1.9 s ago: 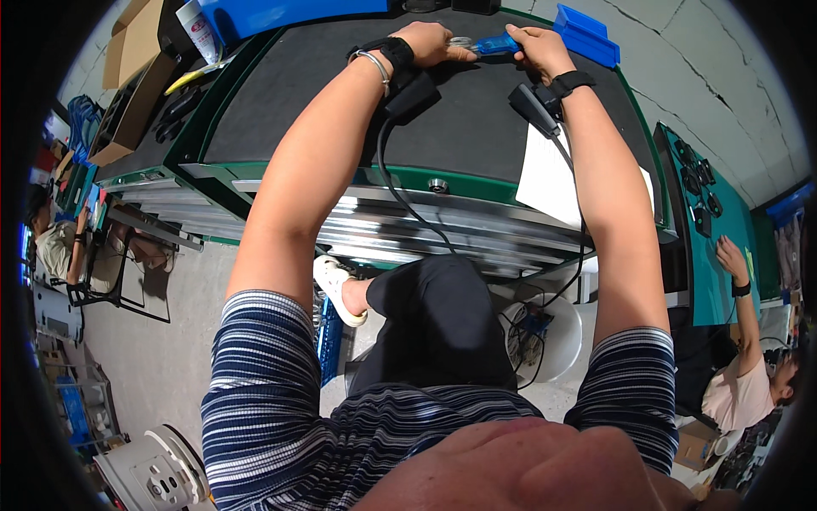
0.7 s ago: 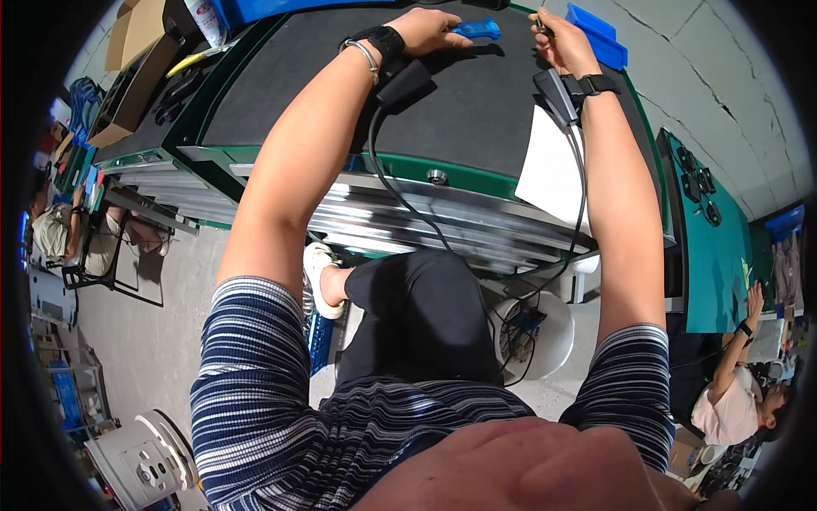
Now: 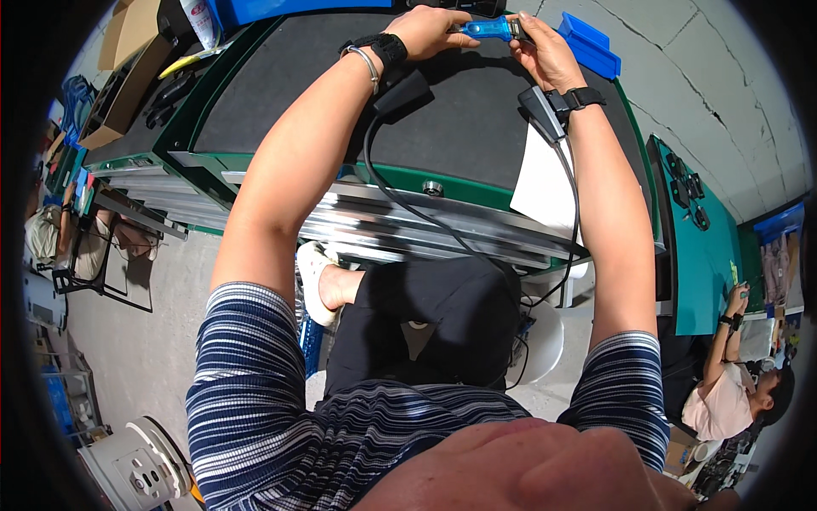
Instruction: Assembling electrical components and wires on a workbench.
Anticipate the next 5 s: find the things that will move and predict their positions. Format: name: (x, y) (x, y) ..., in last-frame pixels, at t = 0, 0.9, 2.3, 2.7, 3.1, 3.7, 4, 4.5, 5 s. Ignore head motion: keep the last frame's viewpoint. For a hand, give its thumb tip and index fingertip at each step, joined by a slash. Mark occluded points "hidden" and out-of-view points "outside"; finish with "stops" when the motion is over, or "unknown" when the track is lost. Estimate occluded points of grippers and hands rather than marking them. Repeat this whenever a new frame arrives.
coiled silver cable with blue serial plug: (475, 29) (473, 31) (484, 37) (484, 37) (483, 36) (494, 34) (488, 19) (501, 30) (512, 27)
small black terminal adapter: (517, 28) (514, 32) (533, 34) (529, 35) (527, 35) (553, 34) (549, 29) (560, 22) (583, 29)
left hand: (471, 45)/(460, 29) (466, 46)/(458, 30) (478, 49)/(478, 23) (475, 51)/(472, 28) (476, 47)/(470, 31) (447, 48)/(436, 31) (455, 36)/(441, 30) (474, 26)/(472, 48) (474, 41)/(473, 31)
right hand: (523, 16)/(503, 18) (511, 18)/(498, 20) (546, 14)/(502, 23) (545, 14)/(500, 24) (534, 17)/(499, 23) (567, 19)/(531, 22) (533, 21)/(531, 24) (526, 13)/(507, 19) (536, 15)/(517, 16)

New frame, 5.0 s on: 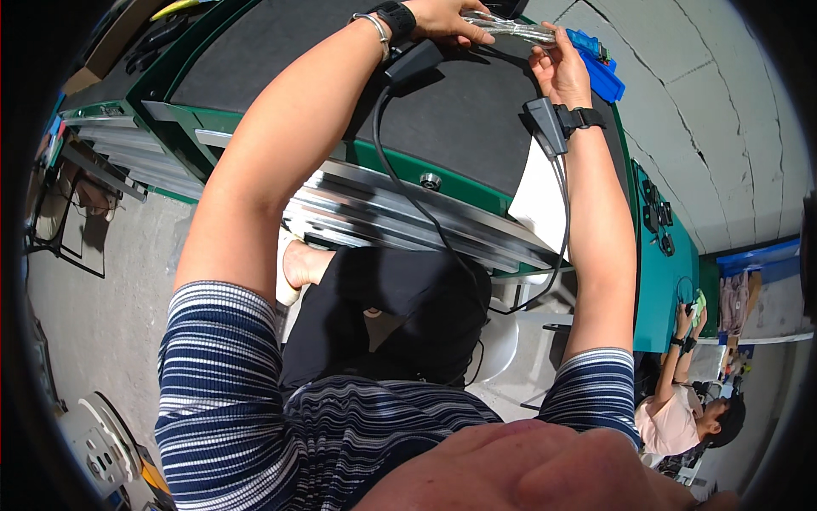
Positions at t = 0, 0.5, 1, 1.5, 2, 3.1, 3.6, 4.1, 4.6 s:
coiled silver cable with blue serial plug: (531, 33) (523, 32) (521, 30) (521, 31) (521, 28) (507, 41) (510, 43) (520, 41) (519, 46)
small black terminal adapter: (601, 52) (595, 56) (600, 54) (601, 59) (596, 61) (577, 28) (586, 22) stops
left hand: (491, 38)/(490, 28) (480, 36)/(481, 21) (488, 31)/(481, 21) (494, 29)/(492, 22) (504, 24)/(502, 40) (505, 24)/(500, 24) (511, 30)/(505, 27) (509, 39)/(506, 26) (508, 40)/(510, 31)
right hand: (559, 28)/(538, 24) (537, 32)/(525, 28) (530, 31)/(522, 21) (534, 27)/(520, 30) (537, 26)/(525, 23) (518, 27)/(511, 28) (520, 29)/(516, 32) stops

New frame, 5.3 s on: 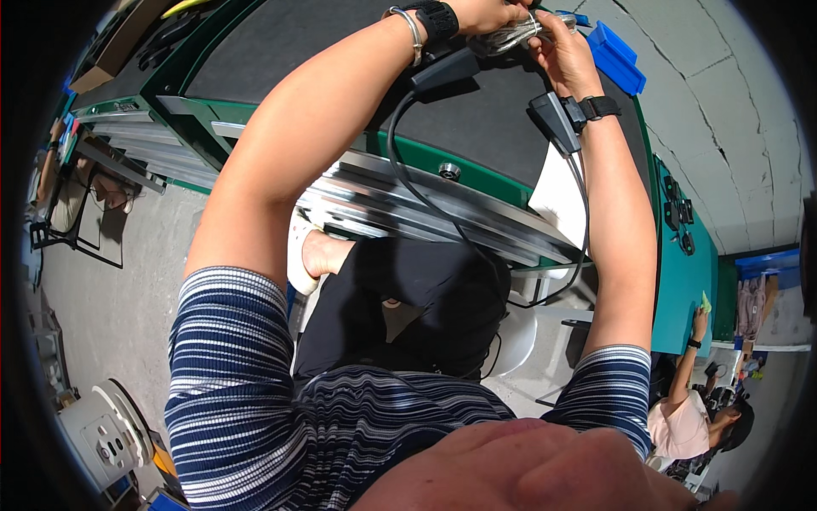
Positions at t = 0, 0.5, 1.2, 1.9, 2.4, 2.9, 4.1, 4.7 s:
coiled silver cable with blue serial plug: (526, 29) (526, 28) (520, 37) (529, 39) (533, 41) (521, 37) (527, 12) (543, 4)
small black terminal adapter: (586, 20) (587, 19) hidden hidden hidden hidden (494, 96) (540, 77)
left hand: (524, 12)/outside (520, 13)/(521, 6) (518, 19)/(517, 19) (527, 25)/(534, 21) (529, 22)/(530, 12) (530, 15)/(522, 11) outside outside
right hand: (541, 16)/(532, 17) (539, 16)/(531, 15) (539, 19)/(525, 20) (547, 21)/(536, 21) (550, 21)/(543, 24) (548, 24)/(536, 23) (559, 7)/(511, 5) (542, 7)/outside

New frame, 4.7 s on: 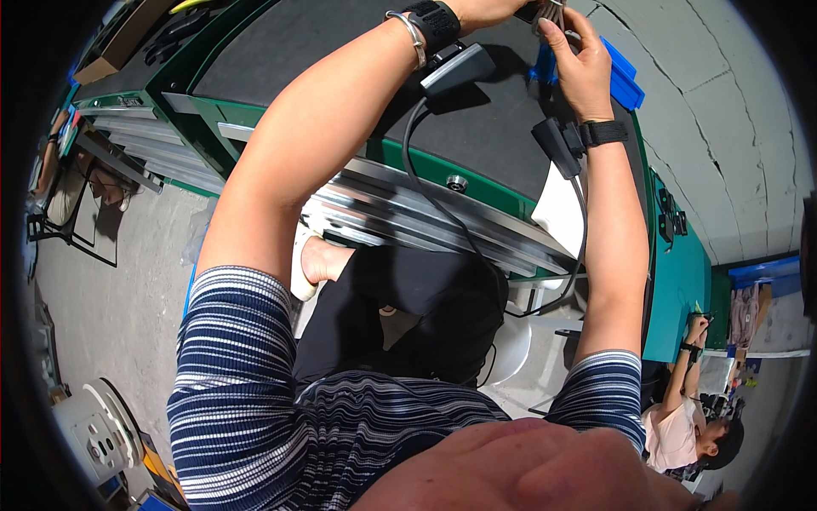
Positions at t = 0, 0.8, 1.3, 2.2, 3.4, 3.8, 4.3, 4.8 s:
coiled silver cable with blue serial plug: (550, 20) (556, 50) (559, 28) (526, 25) (559, 21) (571, 28) (589, 50) (507, 37)
small black terminal adapter: (544, 92) hidden hidden (492, 99) hidden hidden (543, 104) hidden
left hand: outside/(541, 3) (554, 32)/(557, 35) (537, 24)/(530, 24) outside (545, 5)/(536, 28) (547, 42)/(531, 43) (561, 39)/(545, 57) (522, 0)/(522, 29)
right hand: (549, 23)/(552, 9) (579, 25)/(561, 19) (578, 33)/(570, 10) (528, 31)/(519, 30) (571, 27)/(557, 17) (586, 27)/(565, 22) (611, 35)/(588, 32) (533, 36)/(534, 7)

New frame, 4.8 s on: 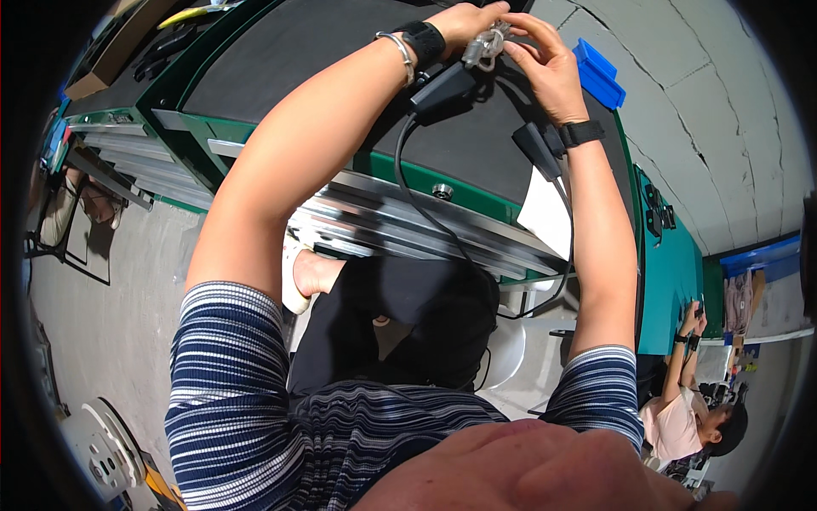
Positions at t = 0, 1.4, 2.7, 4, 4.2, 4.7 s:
coiled silver cable with blue serial plug: (488, 45) (540, 33) (530, 49) (528, 43) (523, 48) (519, 52)
small black terminal adapter: hidden (594, 24) (585, 40) (593, 43) (590, 54) (579, 57)
left hand: (502, 7)/(503, 36) (525, 47)/(511, 57) (498, 81)/(487, 65) (503, 67)/(495, 57) (501, 69)/(494, 61) (499, 73)/(487, 63)
right hand: (513, 42)/(513, 14) (554, 32)/(538, 17) (556, 36)/(541, 35) (541, 33)/(529, 37) (539, 34)/(519, 41) (525, 38)/(510, 56)

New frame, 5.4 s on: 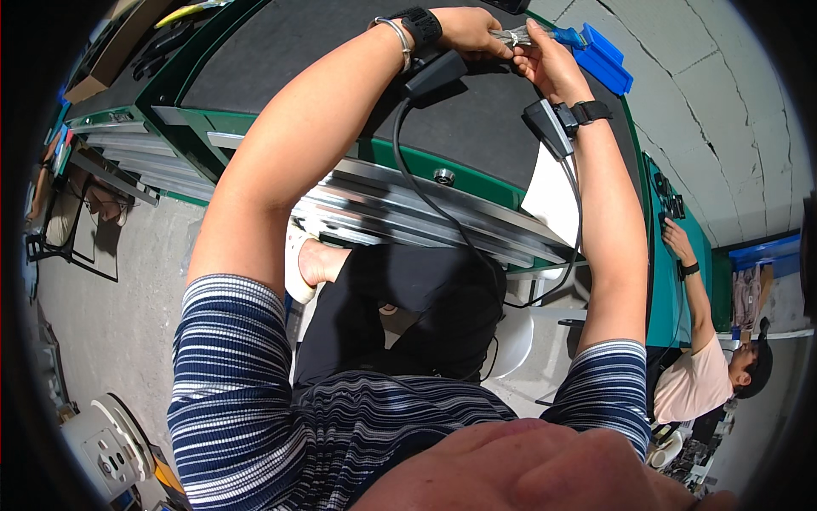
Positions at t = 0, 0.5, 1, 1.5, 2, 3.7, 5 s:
coiled silver cable with blue serial plug: (522, 37) (523, 35) (523, 36) (524, 36) (524, 36) (524, 26) (537, 21)
small black terminal adapter: (583, 41) (584, 41) (584, 40) (585, 40) (586, 40) (590, 33) (598, 54)
left hand: (508, 55)/(488, 51) (504, 58)/(488, 51) (505, 57)/(489, 53) (505, 57)/(489, 53) (503, 57)/(488, 53) (515, 31)/(488, 32) (513, 38)/(486, 28)

